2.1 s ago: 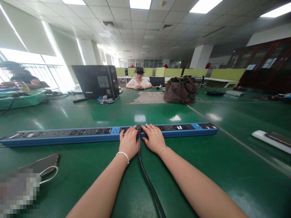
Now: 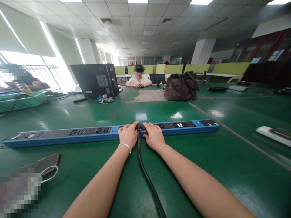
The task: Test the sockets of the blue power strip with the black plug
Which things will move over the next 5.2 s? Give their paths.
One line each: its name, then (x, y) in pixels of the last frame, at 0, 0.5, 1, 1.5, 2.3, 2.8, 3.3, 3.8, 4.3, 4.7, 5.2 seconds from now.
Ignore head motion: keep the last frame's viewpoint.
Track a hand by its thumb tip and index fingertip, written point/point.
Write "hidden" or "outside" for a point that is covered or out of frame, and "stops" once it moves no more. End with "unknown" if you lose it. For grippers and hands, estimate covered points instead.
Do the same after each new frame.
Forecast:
black plug with thick cable: (139, 127) (139, 127) (114, 117) (110, 125) (113, 126) (113, 127) (114, 128) (113, 128) (114, 128) (92, 123) (84, 128)
left hand: (138, 128)/(139, 123) (136, 128)/(139, 124) (116, 119)/(115, 114) (110, 128)/(110, 123) (113, 129)/(114, 124) (113, 129)/(114, 124) (114, 130)/(115, 126) (114, 130)/(114, 126) (116, 130)/(115, 126) (95, 123)/(92, 120) (87, 128)/(82, 126)

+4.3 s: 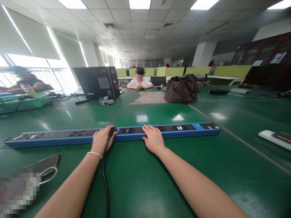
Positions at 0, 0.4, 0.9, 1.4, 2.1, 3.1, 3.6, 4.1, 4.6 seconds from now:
black plug with thick cable: (113, 130) (92, 124) (84, 129) (87, 129) (88, 131) (89, 131) (110, 125) (114, 129) (113, 130)
left hand: (116, 132)/(114, 128) (95, 125)/(92, 121) (87, 130)/(83, 127) (88, 130)/(86, 126) (90, 132)/(89, 128) (89, 131)/(88, 128) (111, 127)/(111, 123) (115, 131)/(114, 126) (115, 131)/(113, 127)

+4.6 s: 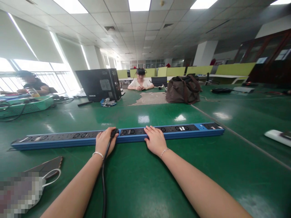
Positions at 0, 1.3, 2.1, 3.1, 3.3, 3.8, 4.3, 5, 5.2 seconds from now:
black plug with thick cable: (115, 131) (134, 128) (139, 131) (138, 133) (138, 132) (139, 132) (140, 131) (154, 119) (172, 117)
left hand: (117, 133)/(115, 128) (133, 131)/(134, 125) (137, 131)/(140, 127) (137, 136)/(137, 128) (137, 136)/(137, 128) (137, 136)/(137, 129) (138, 135)/(136, 129) (141, 137)/(136, 129) (141, 137)/(136, 128)
right hand: (146, 138)/(143, 129) (146, 138)/(144, 129) (142, 139)/(138, 126) (139, 137)/(136, 132) (140, 137)/(136, 131) (139, 137)/(136, 129) (141, 133)/(139, 126) (152, 120)/(153, 115) (169, 119)/(170, 113)

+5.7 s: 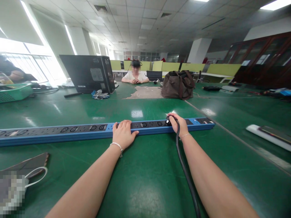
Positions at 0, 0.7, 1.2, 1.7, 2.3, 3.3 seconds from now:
black plug with thick cable: (170, 119) (170, 121) (168, 122) (168, 121) (170, 120) (192, 118)
right hand: (170, 117)/(167, 115) (168, 121)/(164, 118) (167, 123)/(163, 119) (167, 123)/(166, 116) (170, 119)/(169, 116) (190, 117)/(189, 115)

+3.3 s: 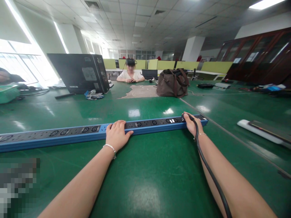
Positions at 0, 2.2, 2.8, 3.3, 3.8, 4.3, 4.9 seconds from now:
black plug with thick cable: (186, 116) (204, 114) (191, 116) stops
right hand: (184, 114)/(183, 113) (207, 113)/(200, 112) (191, 115)/(187, 114) stops

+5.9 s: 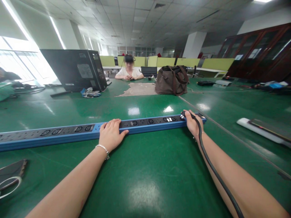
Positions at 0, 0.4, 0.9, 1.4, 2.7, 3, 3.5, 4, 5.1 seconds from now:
black plug with thick cable: (185, 113) (184, 115) (183, 115) (183, 116) (182, 117) (182, 116) (182, 117) (182, 116) (162, 115)
right hand: (186, 112)/(183, 112) (185, 113)/(182, 112) (184, 113)/(181, 112) (182, 113)/(181, 114) (180, 117)/(179, 114) (182, 116)/(181, 114) (181, 117)/(180, 115) (182, 116)/(181, 114) (162, 115)/(162, 113)

